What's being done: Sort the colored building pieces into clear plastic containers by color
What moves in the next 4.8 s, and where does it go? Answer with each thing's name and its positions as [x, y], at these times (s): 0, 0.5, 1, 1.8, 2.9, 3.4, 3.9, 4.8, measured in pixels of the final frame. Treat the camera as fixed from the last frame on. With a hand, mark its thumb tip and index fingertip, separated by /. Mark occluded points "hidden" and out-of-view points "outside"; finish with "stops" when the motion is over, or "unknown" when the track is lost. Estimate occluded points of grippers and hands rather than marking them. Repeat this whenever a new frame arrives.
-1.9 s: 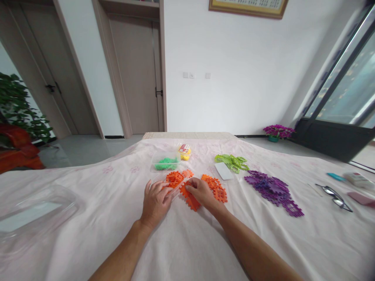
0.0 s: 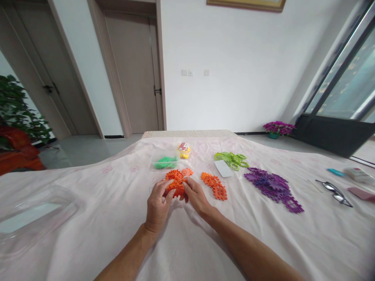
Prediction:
small clear plastic container: [175, 185] [173, 186] [176, 187] [182, 188] [174, 191] [177, 192] stops
solid orange toothed plate: [178, 188] [171, 183] [175, 184] [172, 189] stops
orange openwork building piece: [220, 193] [220, 193] [220, 193] [220, 193] [220, 196] [215, 186] [189, 177] [188, 177]
left hand: [171, 189]/[172, 182] [162, 186]/[162, 178] [164, 185]/[159, 176] [163, 188]/[165, 181] [157, 185]/[159, 183] [159, 186]/[161, 183] stops
right hand: [181, 182]/[180, 190] [181, 184]/[179, 177] [185, 175]/[183, 170] [215, 179]/[214, 173] [223, 196]/[219, 189] [219, 187]/[219, 182] [201, 180]/[196, 176] [220, 193]/[217, 181]

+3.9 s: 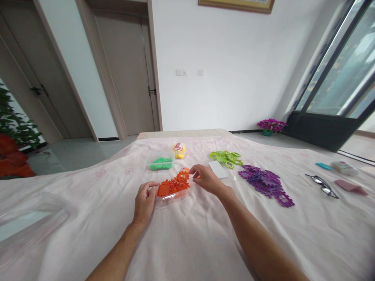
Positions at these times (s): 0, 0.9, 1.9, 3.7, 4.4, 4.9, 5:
orange lattice square piece: hidden [210, 186] [207, 185] [204, 173] [175, 186] stops
left hand: [155, 187]/[158, 185] [155, 187]/[158, 185] [155, 187]/[158, 185] [155, 187]/[158, 185] [157, 186]/[160, 182] [164, 191]/[167, 182] [166, 192]/[170, 183]
right hand: [196, 180]/[191, 176] [215, 191]/[213, 180] [207, 178]/[206, 179] [207, 169]/[207, 164] [188, 175]/[183, 170] [189, 182]/[184, 183] [189, 183]/[183, 185]

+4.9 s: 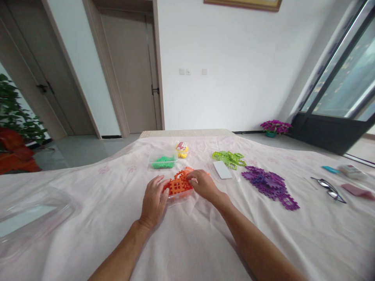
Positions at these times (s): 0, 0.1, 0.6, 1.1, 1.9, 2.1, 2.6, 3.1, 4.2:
small clear plastic container: [179, 192] [179, 194] [182, 193] [183, 191] [183, 190] [183, 190] [181, 192] [180, 193] [166, 183]
bright orange gear piece: hidden hidden hidden [202, 174] [203, 172] [202, 171] [186, 172] [184, 175] [187, 179]
left hand: [166, 189]/[170, 181] [168, 191]/[173, 181] [172, 194]/[177, 184] [172, 194]/[175, 188] [172, 194]/[176, 186] [172, 194]/[176, 186] [172, 194]/[176, 185] [172, 194]/[175, 185] [158, 184]/[155, 174]
right hand: [192, 181]/[186, 182] [192, 182]/[186, 184] [189, 180]/[185, 180] [205, 177]/[202, 167] [205, 174]/[204, 174] [207, 170]/[203, 169] [190, 179]/[184, 177] [188, 180]/[183, 177] [194, 182]/[194, 171]

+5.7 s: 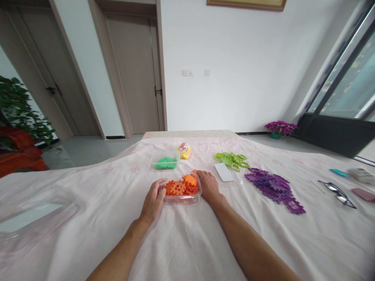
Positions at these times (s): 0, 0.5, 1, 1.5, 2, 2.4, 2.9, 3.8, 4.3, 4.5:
pale orange gear piece: [195, 173] [198, 171] [196, 164] [179, 177] [177, 180] [176, 181] [177, 181] hidden hidden hidden
left hand: [163, 189]/[166, 180] [164, 190]/[169, 185] [168, 191]/[172, 186] stops
right hand: [195, 176]/[196, 175] [200, 175]/[200, 172] [199, 170]/[199, 166] [185, 182]/[182, 177] [183, 184]/[179, 180] [182, 185]/[178, 178] [184, 182]/[180, 178] [189, 178]/[184, 177] [188, 180]/[183, 179] [188, 180]/[185, 180]

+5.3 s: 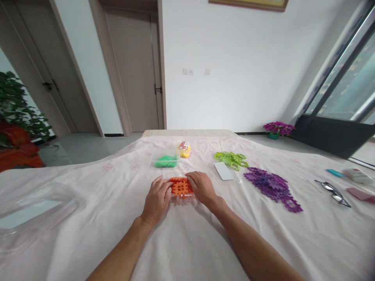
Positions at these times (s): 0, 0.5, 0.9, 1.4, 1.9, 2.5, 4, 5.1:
left hand: [169, 189]/[174, 184] [169, 189]/[174, 184] [169, 189]/[174, 184] [169, 189]/[174, 184] [168, 189]/[174, 184] [174, 191]/[179, 187] [178, 194]/[181, 186] [176, 188]/[178, 178]
right hand: [189, 178]/[185, 178] [188, 178]/[185, 180] [189, 179]/[185, 180] [188, 179]/[185, 183] [185, 183]/[180, 185] [191, 183]/[186, 183] [182, 186]/[178, 180] [180, 192]/[174, 182]

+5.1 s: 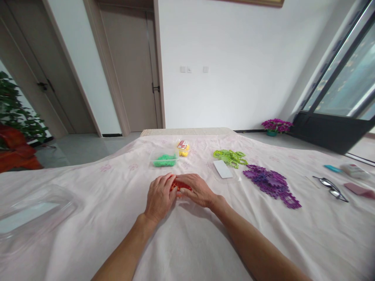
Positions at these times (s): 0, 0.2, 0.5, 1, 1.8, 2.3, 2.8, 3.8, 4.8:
clear lid with label: [223, 169] [223, 169] [223, 169] [223, 169] [223, 167] [221, 167] [221, 168] [193, 156] [174, 173]
left hand: [175, 188]/[177, 177] [175, 188]/[177, 179] [174, 188]/[176, 178] [174, 189]/[177, 179] [174, 189]/[177, 179] [174, 189]/[177, 179] [172, 190]/[176, 183] [168, 186]/[169, 174] [158, 178]/[154, 174]
right hand: [179, 192]/[173, 181] [181, 184]/[181, 174] [184, 184]/[181, 177] [186, 179]/[182, 177] [214, 175]/[211, 172] [212, 174]/[210, 170] [215, 176]/[208, 172] [202, 165]/[197, 160] [190, 174]/[187, 164]

